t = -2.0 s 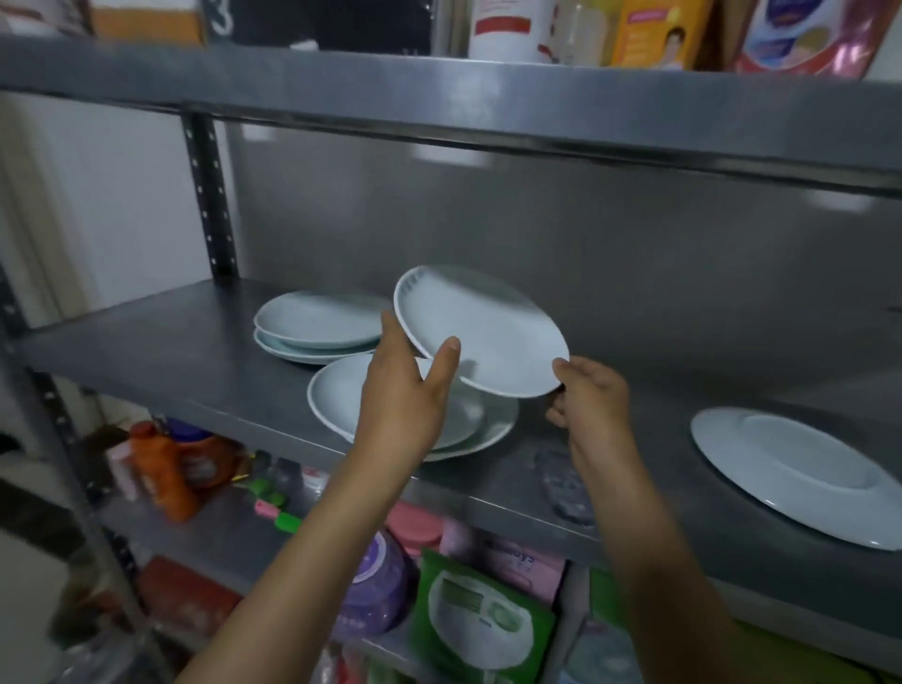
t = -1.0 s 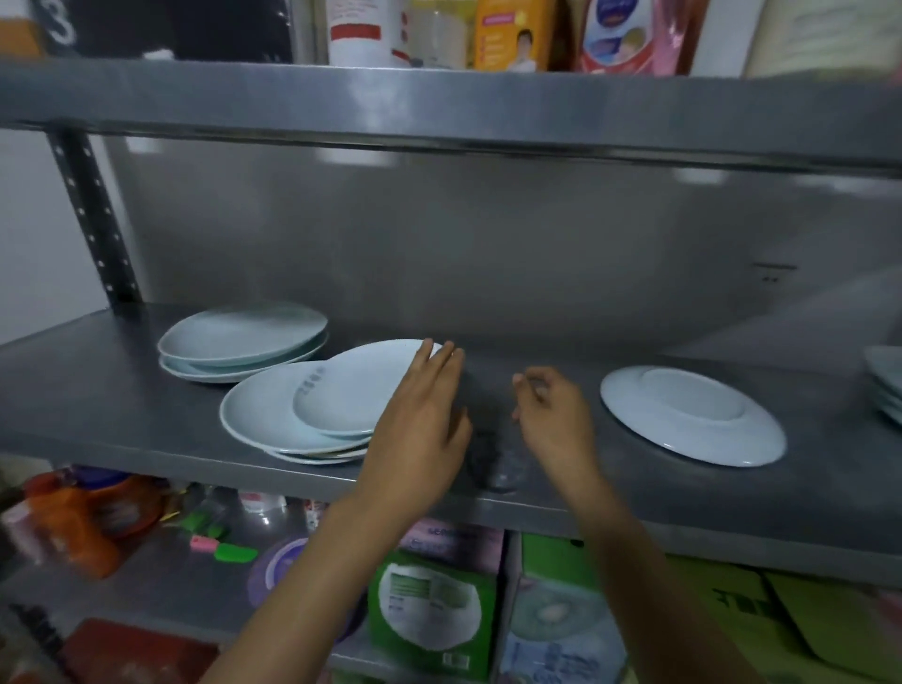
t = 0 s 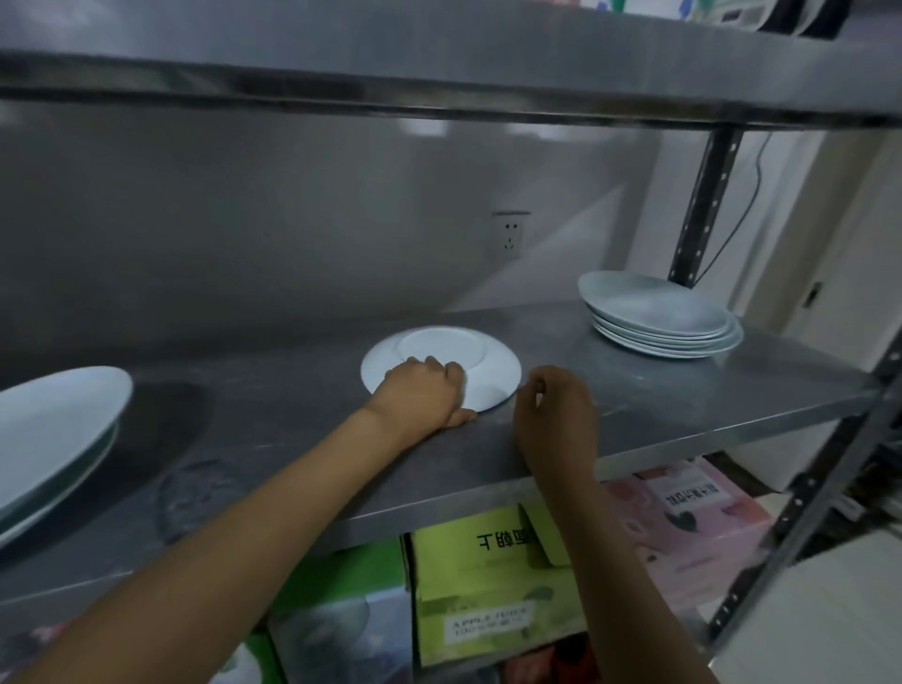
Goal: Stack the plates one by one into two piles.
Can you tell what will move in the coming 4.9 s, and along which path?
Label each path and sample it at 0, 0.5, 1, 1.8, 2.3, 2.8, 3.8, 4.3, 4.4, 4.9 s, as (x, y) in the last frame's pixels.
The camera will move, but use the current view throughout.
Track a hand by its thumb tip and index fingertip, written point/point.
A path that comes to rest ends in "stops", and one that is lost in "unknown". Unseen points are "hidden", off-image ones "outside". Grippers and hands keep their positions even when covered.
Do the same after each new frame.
pale blue-white plate: (443, 367) (431, 363) (345, 259) outside outside outside outside stops
pale blue-white plate: hidden (445, 364) (445, 364) (445, 364) (445, 364) (445, 364) (445, 364) (441, 367) (440, 367) (416, 438)
left hand: (474, 405)/(445, 363) (407, 375)/(453, 325) (285, 291)/(282, 252) outside outside outside (102, 342)/(135, 286) (459, 408)/(442, 357) (463, 404)/(444, 366) (442, 520)/(411, 455)
right hand: (538, 386)/(528, 399) (541, 387)/(531, 400) (490, 347)/(475, 345) (2, 322)/outside outside outside (285, 310)/(276, 288) (495, 377)/(505, 364) (497, 376)/(509, 344) (502, 374)/(499, 343)

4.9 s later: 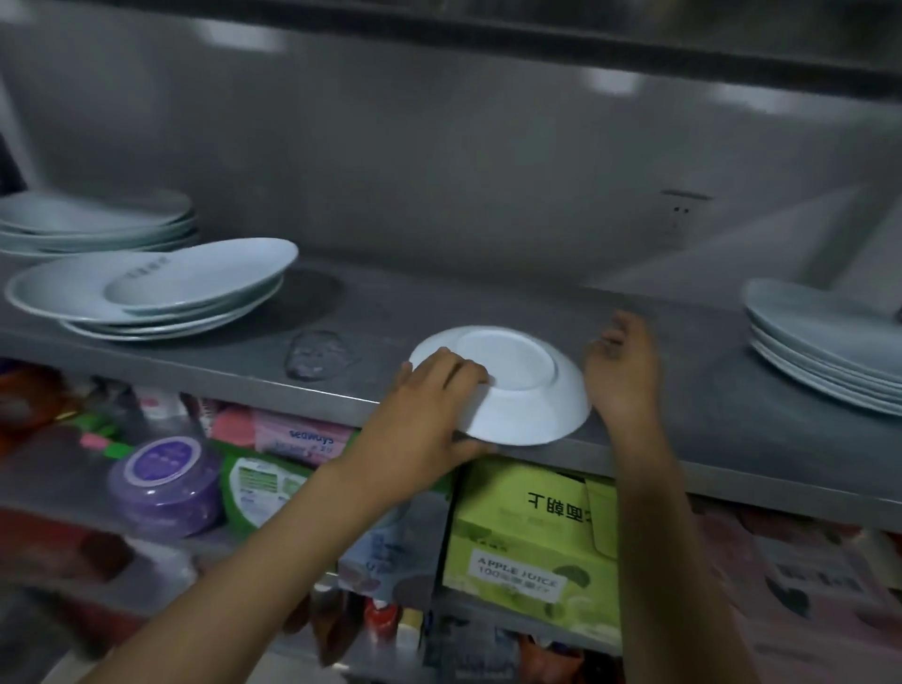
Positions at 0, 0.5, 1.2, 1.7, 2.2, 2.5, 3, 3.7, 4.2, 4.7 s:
pale blue-white plate: (500, 384) (466, 366) (145, 207) (185, 274) (220, 289) (209, 295) stops
pale blue-white plate: (832, 329) (832, 329) (832, 329) (832, 329) (832, 329) (832, 329) (832, 329) (832, 329) (852, 334) (700, 221)
left hand: (494, 447)/(485, 379) (369, 383)/(409, 334) outside (12, 256)/outside (21, 268)/(14, 265) (134, 229)/(133, 150) (476, 338)/(488, 285) (762, 345)/(791, 334) (773, 351)/(807, 337) (619, 236)/(635, 226)
right hand: (606, 344)/(615, 314) (561, 319)/(555, 292) (292, 258)/(288, 210) (261, 273)/(260, 232) (278, 282)/(275, 247) (308, 294)/(311, 247) (555, 367)/(581, 321) (856, 415)/(869, 393) (855, 414)/(867, 398) (643, 319)/(652, 293)

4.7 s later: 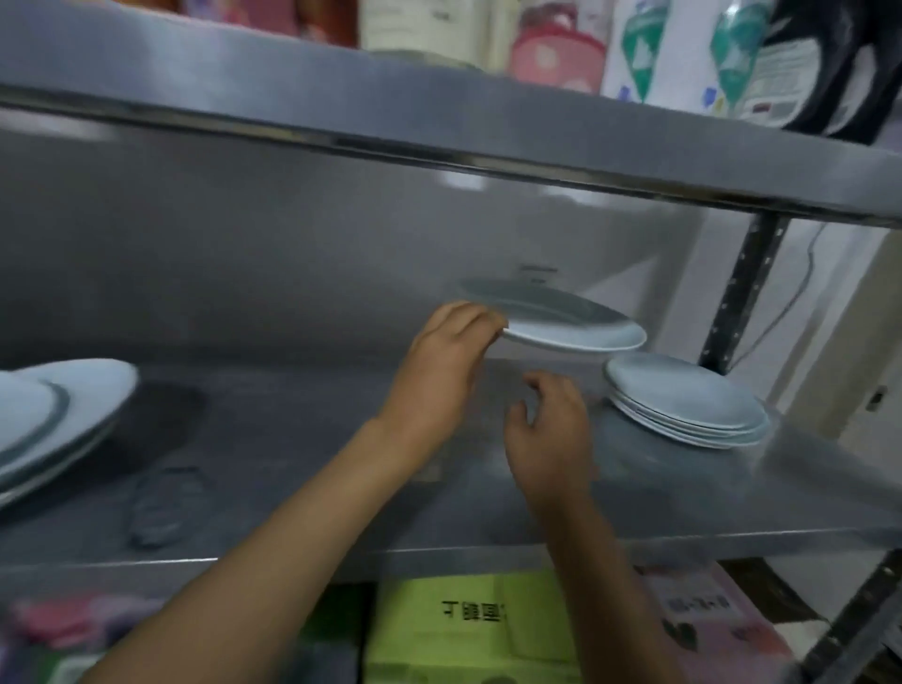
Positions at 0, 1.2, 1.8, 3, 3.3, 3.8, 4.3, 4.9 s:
pale blue-white plate: (550, 316) outside outside stops
pale blue-white plate: (685, 391) (685, 391) (685, 391) (685, 391) (675, 388) (621, 364) (262, 326) outside
left hand: (485, 340)/(497, 330) outside outside (538, 408)/(536, 378) (525, 402)/(523, 373) (503, 389)/(503, 360) (245, 347)/(249, 304) outside
right hand: (519, 407)/(523, 380) outside outside (658, 415)/(666, 408) (668, 425)/(655, 409) (646, 385)/(632, 375) (322, 356)/(308, 336) (140, 392)/(133, 345)

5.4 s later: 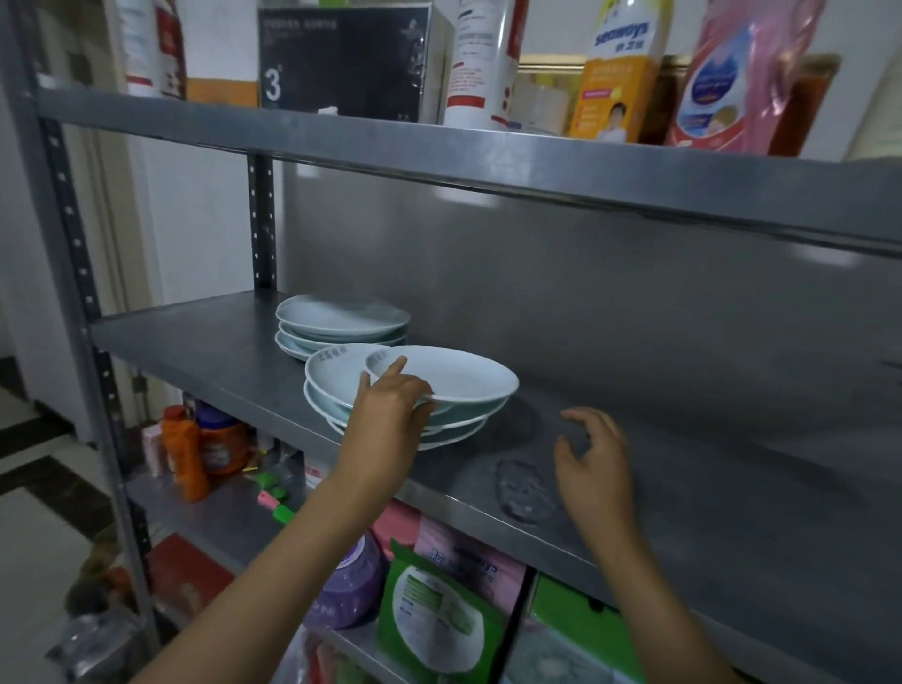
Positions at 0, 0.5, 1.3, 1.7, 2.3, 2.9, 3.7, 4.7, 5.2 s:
pale blue-white plate: (441, 374) (422, 381) stops
pale blue-white plate: hidden hidden outside outside outside (830, 417) (331, 262) (342, 305) (327, 303)
left hand: (425, 405)/(427, 404) (467, 419)/(463, 382) outside outside outside (804, 470)/(789, 434) (319, 283)/(307, 280) (325, 323)/(324, 320) (336, 291)/(352, 287)
right hand: (566, 442)/(559, 418) (591, 440)/(575, 418) outside outside outside (852, 490)/(870, 485) (397, 293)/(407, 261) (382, 295)/(385, 299) (417, 306)/(426, 299)

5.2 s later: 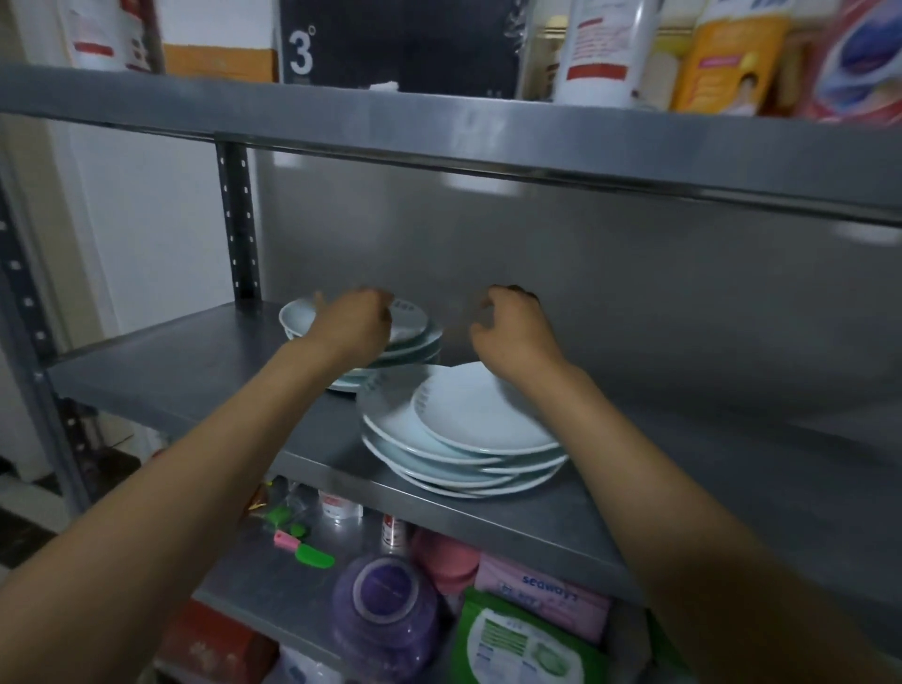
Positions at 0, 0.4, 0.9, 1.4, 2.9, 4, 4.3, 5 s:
pale blue-white plate: outside outside outside outside (691, 366) (436, 394) (450, 396) (450, 396)
left hand: (375, 309)/(387, 301) (659, 348)/(670, 303) outside outside (747, 393)/(740, 384) (439, 444)/(441, 418) (434, 453)/(454, 406) outside
right hand: (481, 322)/(485, 313) (702, 375)/(723, 322) outside outside (792, 416)/(798, 400) (545, 373)/(535, 359) (579, 383)/(570, 368) outside

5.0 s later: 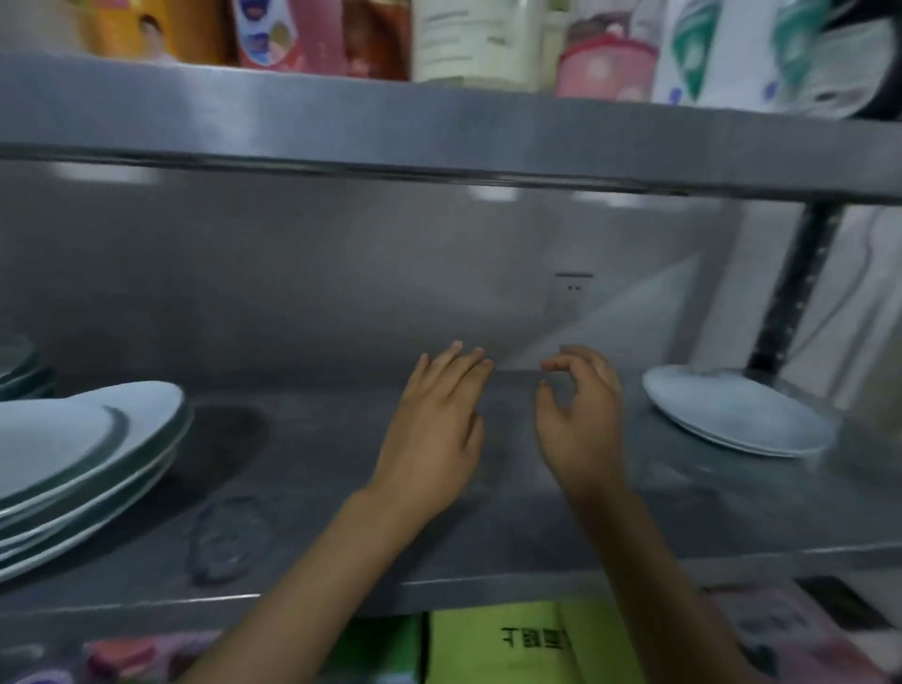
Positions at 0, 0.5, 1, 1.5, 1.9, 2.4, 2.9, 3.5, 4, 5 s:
pale blue-white plate: (737, 409) (740, 403) (717, 399) (534, 335) (178, 299) outside outside outside outside hidden
left hand: (463, 411)/(483, 360) (583, 426)/(590, 385) (587, 415)/(590, 386) (490, 371)/(468, 337) (172, 345)/(140, 331) outside outside outside (299, 372)/(302, 310) (567, 425)/(559, 379)
right hand: (547, 387)/(542, 367) (693, 445)/(694, 428) (705, 421)/(687, 417) (545, 379)/(549, 361) (262, 355)/(243, 336) outside outside (41, 369)/(17, 327) (395, 399)/(379, 353) (707, 458)/(710, 433)

